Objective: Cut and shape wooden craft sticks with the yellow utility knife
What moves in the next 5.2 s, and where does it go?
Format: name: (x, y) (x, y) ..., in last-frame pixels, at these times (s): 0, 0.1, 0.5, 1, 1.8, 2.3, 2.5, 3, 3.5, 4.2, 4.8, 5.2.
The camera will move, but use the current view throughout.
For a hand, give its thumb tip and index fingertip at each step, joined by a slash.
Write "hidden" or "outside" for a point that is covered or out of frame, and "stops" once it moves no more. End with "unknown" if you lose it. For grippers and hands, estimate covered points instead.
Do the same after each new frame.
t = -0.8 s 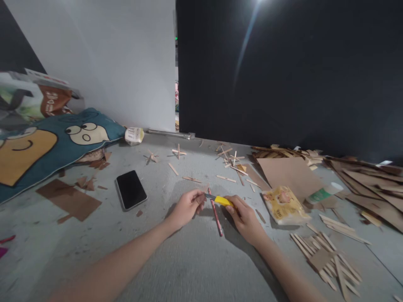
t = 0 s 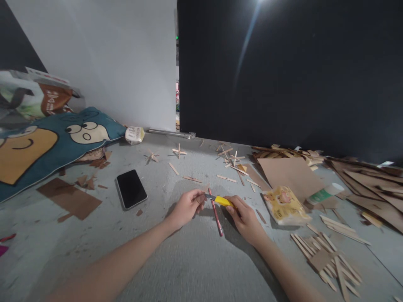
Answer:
left hand: (209, 193)/(206, 202) (209, 193)/(206, 202) (209, 196)/(202, 206) (206, 197)/(201, 207) (208, 198)/(204, 207) (208, 193)/(203, 205) (210, 197)/(207, 204) (207, 193)/(205, 201) (209, 198)/(209, 202) (206, 201)/(210, 202) (208, 194)/(204, 207) (207, 193)/(204, 206)
right hand: (228, 205)/(221, 203) (228, 205)/(221, 203) (229, 205)/(218, 198) (230, 205)/(217, 196) (227, 206)/(216, 197) (228, 205)/(217, 195) (227, 206)/(216, 196) (228, 205)/(217, 195) (227, 205)/(216, 197) (227, 206)/(216, 197) (226, 205)/(218, 196) (227, 205)/(220, 196)

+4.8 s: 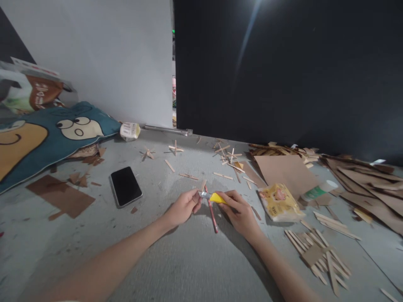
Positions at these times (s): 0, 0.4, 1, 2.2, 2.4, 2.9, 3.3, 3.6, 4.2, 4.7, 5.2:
yellow utility knife: (217, 198) (217, 198) (219, 198) (226, 212) (226, 211) (229, 197) (230, 197) (240, 184) (232, 198) (251, 189) (223, 175)
wooden craft stick: (202, 189) (202, 188) (203, 188) (212, 201) (211, 199) (201, 190) (201, 190) (199, 196) (198, 198) stops
left hand: (203, 192)/(199, 205) (202, 190)/(200, 204) (202, 190)/(200, 204) (209, 210)/(211, 215) (210, 207)/(209, 216) (204, 196)/(203, 190) (200, 192)/(200, 188) (198, 200)/(201, 197) (199, 204)/(203, 202) (196, 208)/(203, 203) (197, 212)/(200, 200)
right hand: (222, 202)/(214, 193) (222, 202)/(215, 193) (225, 203)/(217, 195) (219, 212)/(215, 211) (222, 211)/(216, 209) (227, 201)/(223, 197) (228, 200)/(228, 193) (236, 196)/(234, 194) (230, 204)/(229, 193) (247, 183)/(246, 183) (216, 157)/(224, 176)

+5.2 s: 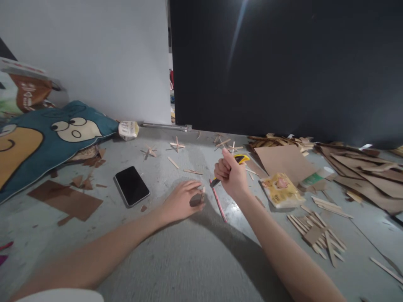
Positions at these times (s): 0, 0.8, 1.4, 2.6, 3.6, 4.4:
yellow utility knife: (230, 168) (220, 176) (218, 175) (216, 178) (219, 175) (221, 174)
left hand: (204, 205)/(205, 194) (204, 207)/(203, 192) (205, 207)/(203, 193) (205, 205)/(203, 192) (181, 186)/(185, 180) (180, 187)/(185, 182)
right hand: (222, 150)/(230, 169) (210, 165)/(220, 180) (209, 167)/(219, 182) (203, 170)/(213, 185) (204, 164)/(216, 180) (209, 164)/(220, 179)

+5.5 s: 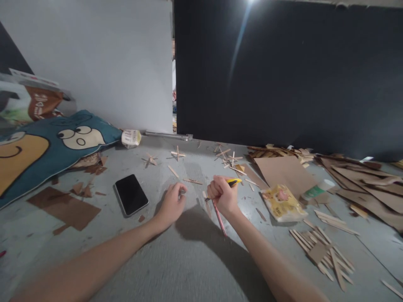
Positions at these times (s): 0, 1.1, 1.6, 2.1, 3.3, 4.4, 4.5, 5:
yellow utility knife: (227, 185) (227, 191) (227, 188) (227, 186) (266, 209) (214, 204) stops
wooden craft stick: (206, 200) (199, 200) (195, 198) (197, 194) (196, 191) (202, 196) stops
left hand: (179, 198)/(185, 193) (200, 203)/(204, 194) (203, 207)/(201, 191) (201, 203)/(199, 191) (198, 197)/(195, 199) (202, 201)/(200, 206) stops
right hand: (210, 178)/(221, 194) (218, 176)/(226, 199) (222, 169)/(226, 192) (228, 167)/(233, 187) (269, 203)/(263, 203) (215, 207)/(207, 201) stops

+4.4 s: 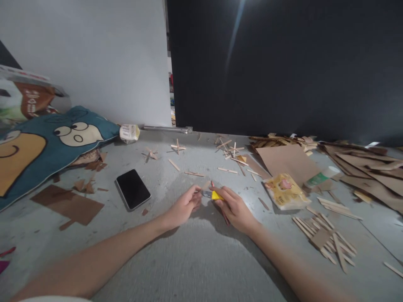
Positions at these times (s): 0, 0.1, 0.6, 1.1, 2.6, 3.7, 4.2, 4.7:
left hand: (204, 193)/(202, 198) (204, 194)/(203, 200) (203, 192)/(203, 200) (203, 192)/(201, 204) (207, 196)/(208, 200) (206, 199)/(209, 203) (208, 199)/(211, 203) (205, 198)/(199, 208)

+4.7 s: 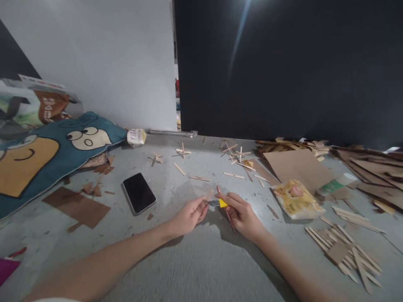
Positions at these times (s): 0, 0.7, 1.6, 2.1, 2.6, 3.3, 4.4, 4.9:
yellow utility knife: (223, 203) (224, 205) (224, 203) (225, 202) (227, 209) (228, 222) (232, 219) (239, 201)
wooden craft stick: (209, 196) (211, 198) (211, 195) (211, 195) (212, 197) (217, 202) (217, 201) (213, 196)
left hand: (211, 204)/(205, 214) (215, 204)/(217, 213) (214, 203)/(210, 217) (212, 201)/(209, 214) (215, 204)/(210, 216) (217, 212)/(214, 222) (218, 210)/(211, 221) (212, 203)/(209, 216)
right hand: (227, 204)/(213, 199) (224, 207)/(213, 198) (224, 203)/(221, 205) (225, 203)/(223, 203) (220, 211)/(217, 204) (219, 210)/(216, 216) (224, 209)/(223, 214) (235, 196)/(237, 203)

